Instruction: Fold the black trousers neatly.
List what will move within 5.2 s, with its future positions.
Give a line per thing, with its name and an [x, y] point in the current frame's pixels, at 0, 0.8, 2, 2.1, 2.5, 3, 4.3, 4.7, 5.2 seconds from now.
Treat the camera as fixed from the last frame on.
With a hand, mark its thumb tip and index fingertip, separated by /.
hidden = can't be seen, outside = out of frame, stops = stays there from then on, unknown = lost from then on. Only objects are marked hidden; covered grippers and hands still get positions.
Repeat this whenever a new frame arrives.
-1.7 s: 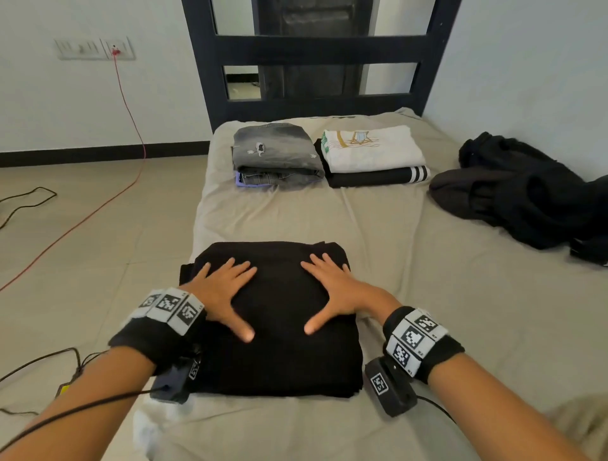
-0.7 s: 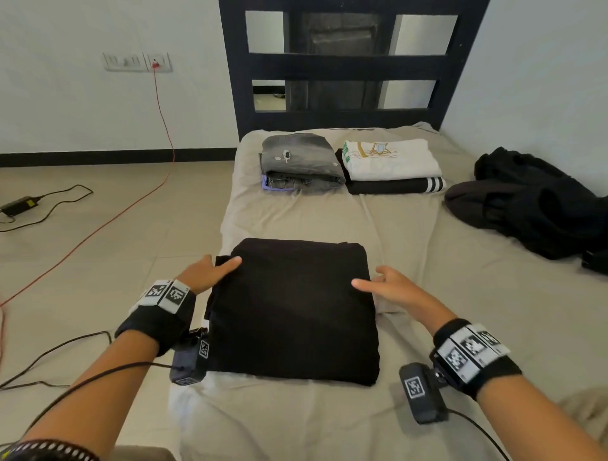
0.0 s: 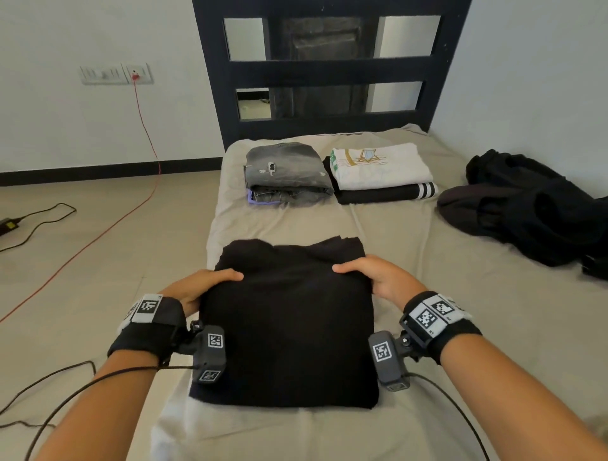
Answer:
black trousers: [287, 323] [327, 345] [319, 346] [323, 345] [322, 343] [326, 342] [322, 334] [323, 323] [312, 311]
left hand: [253, 277]/[242, 283] [244, 368]/[259, 355] [301, 333]/[294, 322] [311, 335]/[304, 307] [300, 313]/[277, 295] [270, 287]/[263, 291] [270, 439]/[279, 376] [260, 298]/[262, 297] [244, 286]/[238, 296]
right hand: [331, 272]/[336, 265] [440, 352]/[407, 365] [323, 326]/[315, 308] [309, 351]/[310, 298] [322, 334]/[333, 279] [340, 258]/[345, 263] [406, 363]/[371, 339] [393, 292]/[400, 286] [353, 260]/[361, 271]

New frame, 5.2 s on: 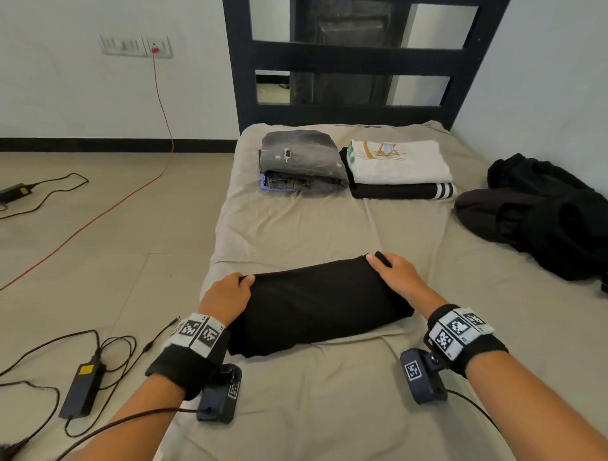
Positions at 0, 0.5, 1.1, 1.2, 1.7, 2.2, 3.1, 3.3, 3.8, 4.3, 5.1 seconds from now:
black trousers: [318, 304] [324, 302] [323, 340] [321, 340] [330, 345] [335, 351] [340, 344] [341, 337] [311, 146] [304, 126] [302, 155]
left hand: [251, 273]/[245, 282] [258, 297]/[250, 273] [262, 292]/[259, 295] [257, 288]/[255, 295] [280, 318]/[251, 329] [282, 317]/[248, 329] [268, 311]/[261, 325] [269, 307]/[277, 318] [247, 114]/[261, 132] [257, 99]/[260, 114] [280, 173]/[254, 144]
right hand: [364, 256]/[371, 268] [390, 277]/[394, 254] [370, 264]/[368, 278] [375, 284]/[373, 290] [383, 296]/[380, 291] [393, 306]/[397, 321] [390, 321]/[387, 311] [395, 303]/[388, 304] [357, 116]/[350, 127] [337, 101]/[337, 108] [334, 170]/[341, 163]

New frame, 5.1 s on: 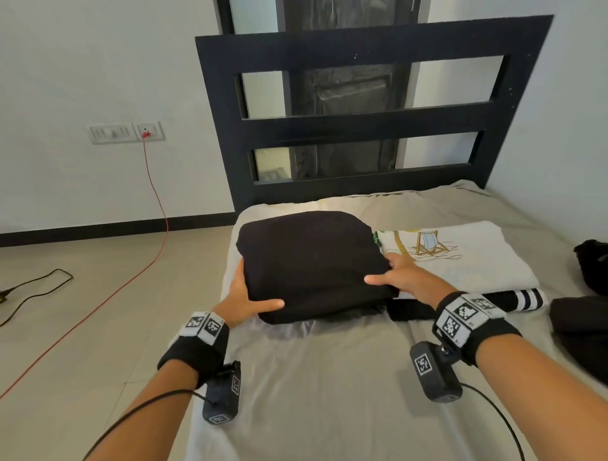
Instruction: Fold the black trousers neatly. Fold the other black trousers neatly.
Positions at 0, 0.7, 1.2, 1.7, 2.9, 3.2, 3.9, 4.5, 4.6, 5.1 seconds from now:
black trousers: [313, 266] [307, 274] stops
left hand: [283, 301]/[246, 255] [278, 319]/[274, 254] [310, 327]/[282, 288] outside/[590, 360] outside outside outside outside outside outside
right hand: [360, 283]/[368, 266] [357, 325]/[340, 253] [476, 344]/[493, 292] outside outside outside outside unknown

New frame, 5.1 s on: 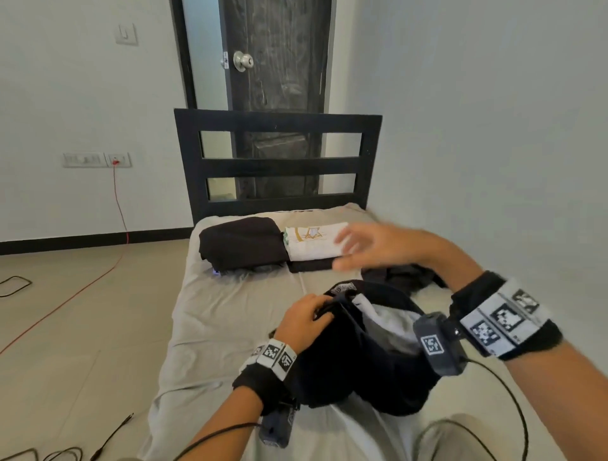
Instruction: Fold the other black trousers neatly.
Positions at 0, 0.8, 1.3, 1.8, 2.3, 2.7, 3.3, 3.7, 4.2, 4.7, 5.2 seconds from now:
short black trousers with waistband label: [361, 347] [341, 376] [332, 264] [317, 95] [338, 204] [357, 277] [312, 287] [275, 288] [286, 242] [307, 350] [307, 348]
left hand: [332, 310]/[333, 297] [250, 330]/[246, 327] [210, 173]/[206, 187] outside [187, 4]/[209, 35] [325, 93]/[317, 91] [293, 187]/[285, 167] [260, 164]/[259, 146] [192, 208]/[201, 193] [243, 363]/[251, 339] [266, 391]/[260, 333]
right hand: [332, 265]/[332, 246] [414, 387]/[425, 375] [428, 216]/[426, 207] outside [465, 9]/outside [332, 116]/[314, 103] [306, 159]/[305, 148] [312, 316]/[304, 281] [367, 255]/[368, 255] [333, 360]/[330, 330] [319, 385]/[308, 322]

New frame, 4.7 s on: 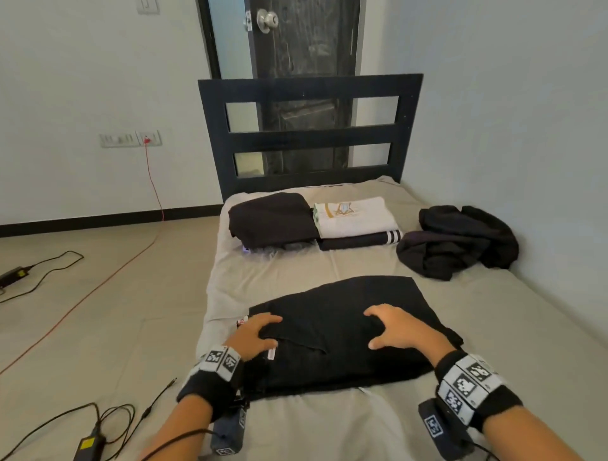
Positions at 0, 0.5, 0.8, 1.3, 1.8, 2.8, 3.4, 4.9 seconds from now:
short black trousers with waistband label: [342, 333] [341, 334] [342, 337] [346, 333] [351, 334] [353, 342] [356, 347] [348, 335]
left hand: [276, 342]/[283, 318] [299, 369]/[291, 311] [296, 370]/[283, 314] [326, 379]/[318, 361] [322, 365]/[318, 371] [361, 286]/[355, 285] [378, 292]/[373, 293] [393, 281]/[394, 271]
right hand: [368, 343]/[364, 312] [352, 365]/[341, 301] [382, 364]/[382, 306] [436, 336]/[448, 325] [440, 339]/[453, 335] [409, 289]/[409, 271] [423, 317]/[412, 305] [435, 335]/[439, 332]

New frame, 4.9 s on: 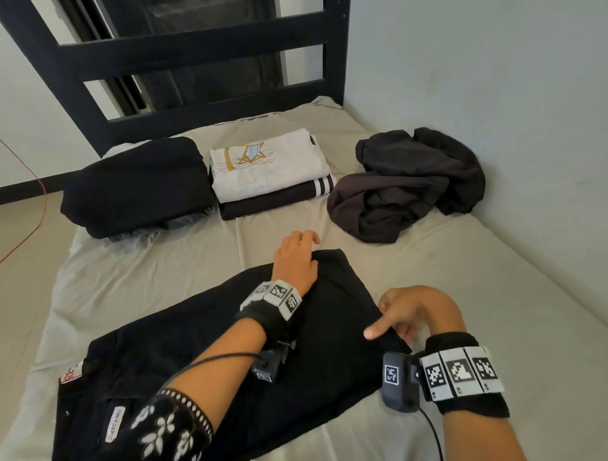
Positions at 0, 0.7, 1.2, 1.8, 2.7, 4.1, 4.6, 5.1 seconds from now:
short black trousers with waistband label: [247, 356] [228, 368] [237, 360] [228, 371] [234, 375] [302, 340] [149, 379] [179, 422]
left hand: [316, 259]/[317, 244] [292, 328]/[269, 288] [179, 379]/[156, 346] [101, 388]/[98, 395] [75, 333]/[86, 334] [275, 310]/[275, 300] [5, 347]/[75, 351] [90, 417]/[90, 418]
right hand: [370, 338]/[378, 326] [367, 326]/[365, 287] [206, 379]/[237, 328] outside/[142, 408] [120, 442]/[118, 394] [348, 327]/[367, 316] outside/[103, 460] [250, 392]/[296, 370]

